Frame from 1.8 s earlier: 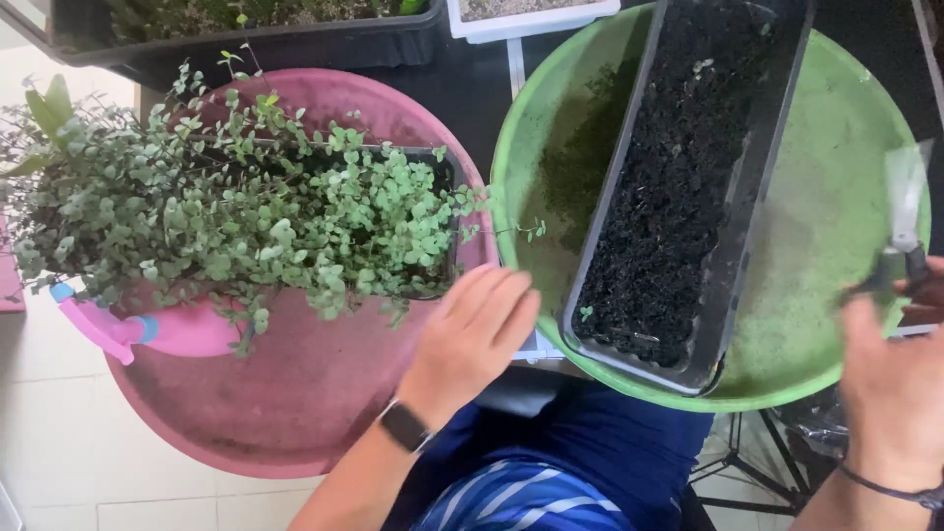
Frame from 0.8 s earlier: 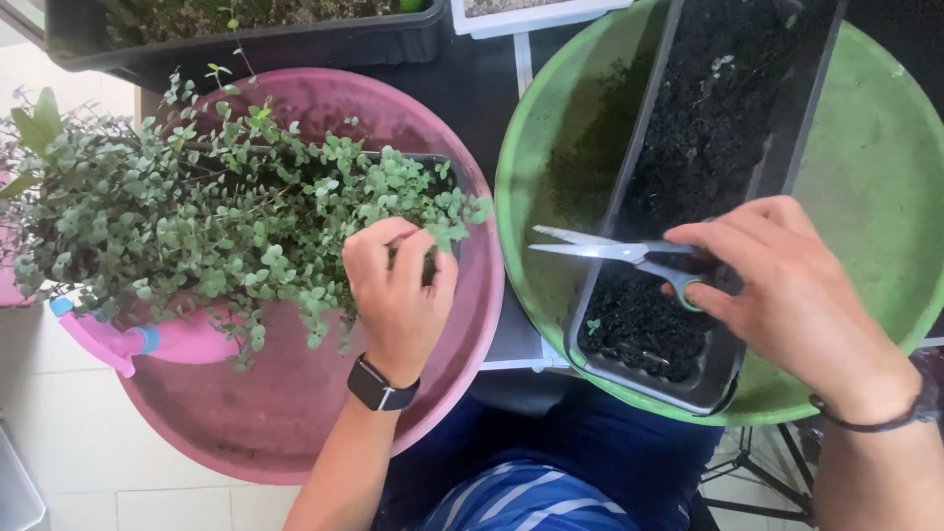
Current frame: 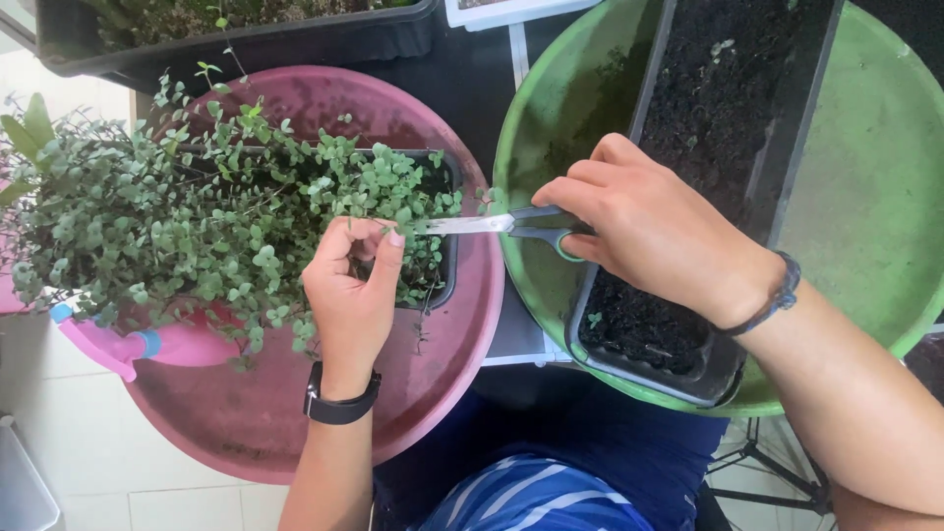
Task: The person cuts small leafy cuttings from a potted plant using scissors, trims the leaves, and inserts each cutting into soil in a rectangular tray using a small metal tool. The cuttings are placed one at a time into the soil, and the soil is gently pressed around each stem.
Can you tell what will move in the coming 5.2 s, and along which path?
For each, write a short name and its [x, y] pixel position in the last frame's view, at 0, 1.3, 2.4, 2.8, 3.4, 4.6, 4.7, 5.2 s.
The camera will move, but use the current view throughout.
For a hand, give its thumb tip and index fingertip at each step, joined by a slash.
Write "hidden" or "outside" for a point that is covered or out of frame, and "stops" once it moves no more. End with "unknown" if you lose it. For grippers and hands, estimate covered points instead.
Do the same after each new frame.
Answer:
scissors with grey-green handles: [504, 224] [558, 227] [860, 457] [877, 468] outside [826, 485] [822, 485] [836, 487]
small leafy cutting: [392, 230] [338, 248] [691, 444] [697, 436] [678, 404] [688, 412] [691, 407] [690, 403]
left hand: [392, 233]/[388, 244] [359, 252]/[359, 263] [714, 481]/[701, 469] [711, 472]/[698, 457] [694, 435]/[688, 431] [673, 422]/[668, 419] [678, 426]/[674, 426] [675, 425]/[674, 417]
right hand: [566, 255]/[544, 208] [611, 278]/[599, 210] [738, 490]/[775, 450] [733, 467]/[777, 459] [800, 412]/[820, 387] [696, 433]/[731, 420] [690, 433]/[722, 423] [697, 434]/[745, 446]

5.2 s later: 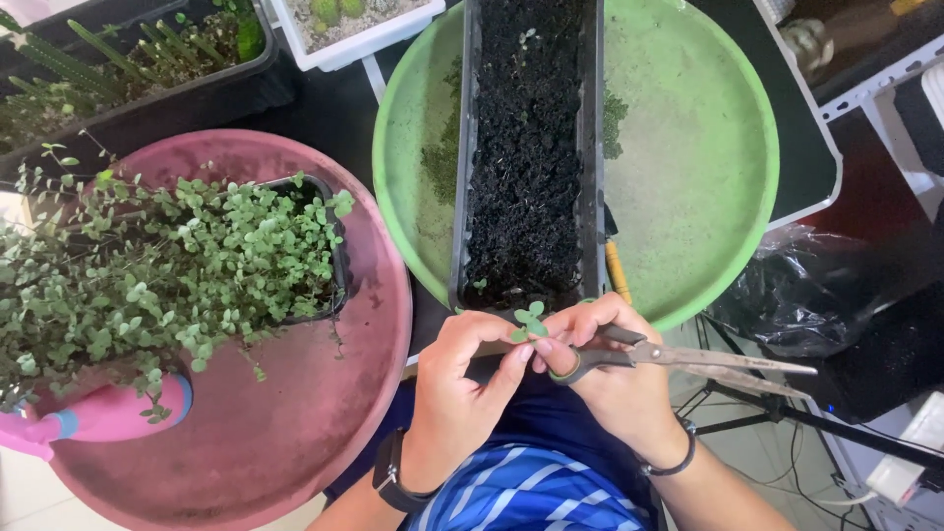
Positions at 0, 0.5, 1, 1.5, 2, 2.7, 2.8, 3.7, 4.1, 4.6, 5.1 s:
scissors with grey-green handles: [649, 354] [640, 331] [628, 324] [631, 314] [636, 324] [618, 353] [593, 379] [580, 428] [582, 427] [592, 392] [696, 227]
small leafy cutting: [531, 323] [527, 305] [510, 319] [511, 323] [495, 315] [494, 311] [492, 327] [536, 380] [536, 378] [492, 393] [441, 284]
left hand: [525, 346]/[520, 339] [519, 334]/[516, 328] [513, 331]/[507, 333] [517, 332]/[514, 334] [510, 330]/[510, 332] [506, 327]/[498, 339] [502, 332]/[495, 334] [528, 388]/[524, 382] [528, 385]/[526, 378] [513, 378]/[495, 367] [459, 310]/[448, 306]
right hand: [541, 347]/[581, 345] [535, 335]/[580, 335] [523, 328]/[570, 328] [528, 329]/[571, 326] [535, 330]/[575, 330] [545, 388]/[565, 344] [552, 444]/[564, 405] [568, 505]/[591, 467] [569, 495]/[602, 465] [569, 450]/[587, 434] [665, 272]/[710, 251]

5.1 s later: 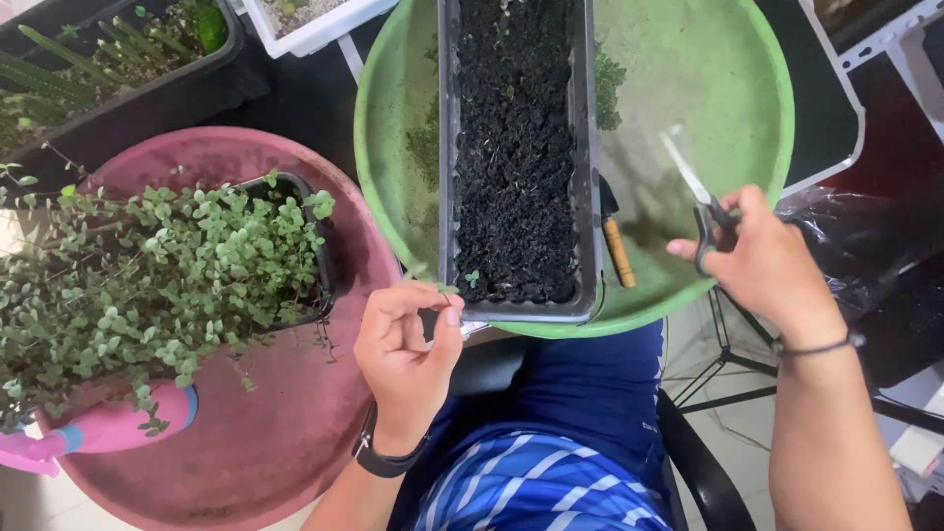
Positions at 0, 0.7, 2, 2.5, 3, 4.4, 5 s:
scissors with grey-green handles: [704, 199] [640, 189] [633, 183] stops
small leafy cutting: [428, 282] [456, 257] [516, 267] [529, 259] [527, 258] [466, 275] [482, 282]
thin metal tool: hidden hidden hidden hidden hidden [536, 272] [601, 267]
left hand: [449, 308]/[436, 305] [464, 274]/[444, 290] [505, 310]/[482, 331] unknown
right hand: [671, 250]/[720, 224] [659, 238]/[671, 209] [504, 286]/[519, 289] [514, 274]/[532, 284] [510, 275]/[527, 282] [542, 281]/[543, 274] [612, 267]/[618, 264]

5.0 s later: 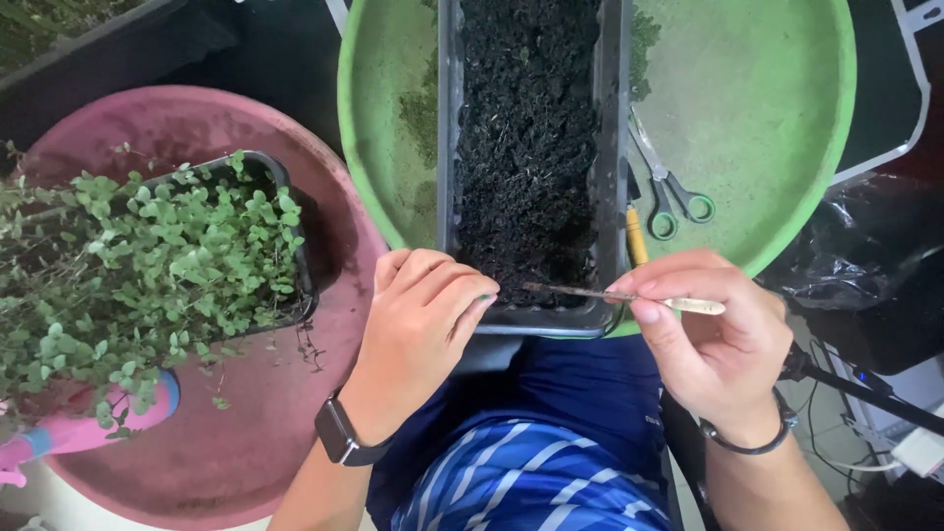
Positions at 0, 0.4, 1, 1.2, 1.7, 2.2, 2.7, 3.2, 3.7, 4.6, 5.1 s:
thin metal tool: [625, 296] [612, 299] [600, 307] [600, 312] [614, 301] [606, 301] [560, 299] [610, 310] [620, 310] [600, 317] [581, 327]
left hand: [489, 287]/[490, 295] [494, 276]/[487, 300] [488, 270]/[480, 297] [488, 276]/[491, 290] [456, 290]/[482, 296] [465, 277]/[484, 294] [467, 281]/[488, 289] [468, 273]/[483, 288] [474, 290]/[471, 308] [474, 276]/[467, 300] [484, 278]/[475, 302]
right hand: [639, 297]/[646, 294] [629, 299]/[638, 297] [627, 314]/[629, 307] [628, 317]/[630, 311] [631, 303]/[641, 300] [622, 302]/[630, 299] [574, 312]/[571, 306] [630, 313]/[635, 308] [638, 315]/[643, 310] [621, 322]/[628, 313] [590, 335]/[593, 331]

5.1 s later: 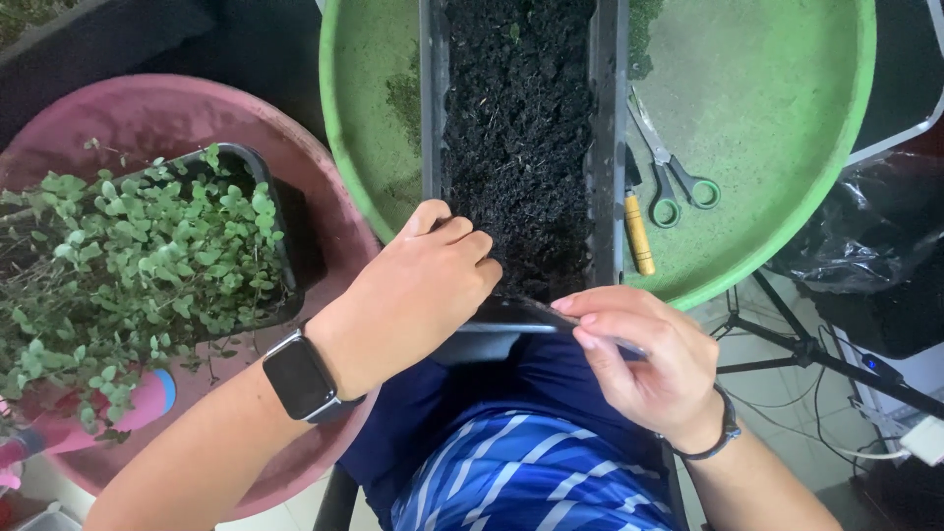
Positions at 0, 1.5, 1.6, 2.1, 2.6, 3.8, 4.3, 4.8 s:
small leafy cutting: hidden hidden hidden hidden hidden [465, 304] [490, 266] [482, 265]
thin metal tool: [572, 322] [582, 326] [576, 311] [608, 309] [574, 302] [577, 344] [560, 352] [592, 297]
left hand: [473, 269]/[464, 293] [485, 271]/[487, 282] [478, 274]/[489, 283] [443, 281]/[483, 285] [459, 287]/[467, 305] [408, 275]/[438, 259] stops
right hand: [582, 330]/[585, 325] [587, 328]/[588, 325] [589, 318]/[591, 315] [626, 318]/[635, 312] [595, 307]/[590, 308] [596, 356]/[596, 352] [573, 366]/[575, 364] [625, 310]/[634, 309]

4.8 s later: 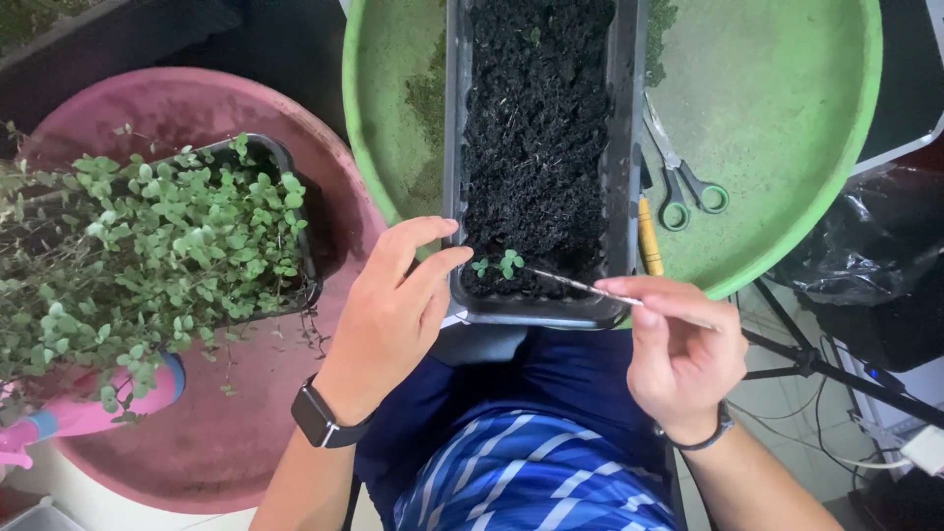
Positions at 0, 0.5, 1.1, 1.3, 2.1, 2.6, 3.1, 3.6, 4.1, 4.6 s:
small leafy cutting: [510, 263] [510, 263] [494, 265] [500, 275] [495, 284] stops
thin metal tool: [612, 295] [622, 253] [612, 245] [609, 246] [614, 255] [647, 343] [603, 321] [579, 317] [578, 312] [533, 299]
left hand: [434, 267]/[465, 253] [433, 268]/[464, 254] [442, 273]/[469, 252] [464, 290]/[490, 264] [440, 283]/[475, 253] [456, 267]/[462, 211] stops
right hand: [644, 307]/[653, 307] [645, 254]/[651, 252] [636, 245]/[643, 243] [632, 245]/[639, 245] [653, 250]/[654, 245] [645, 345]/[638, 344] [611, 319]/[606, 324] [595, 326]/[591, 325] [584, 319]/[584, 313] [546, 303]/[538, 296]

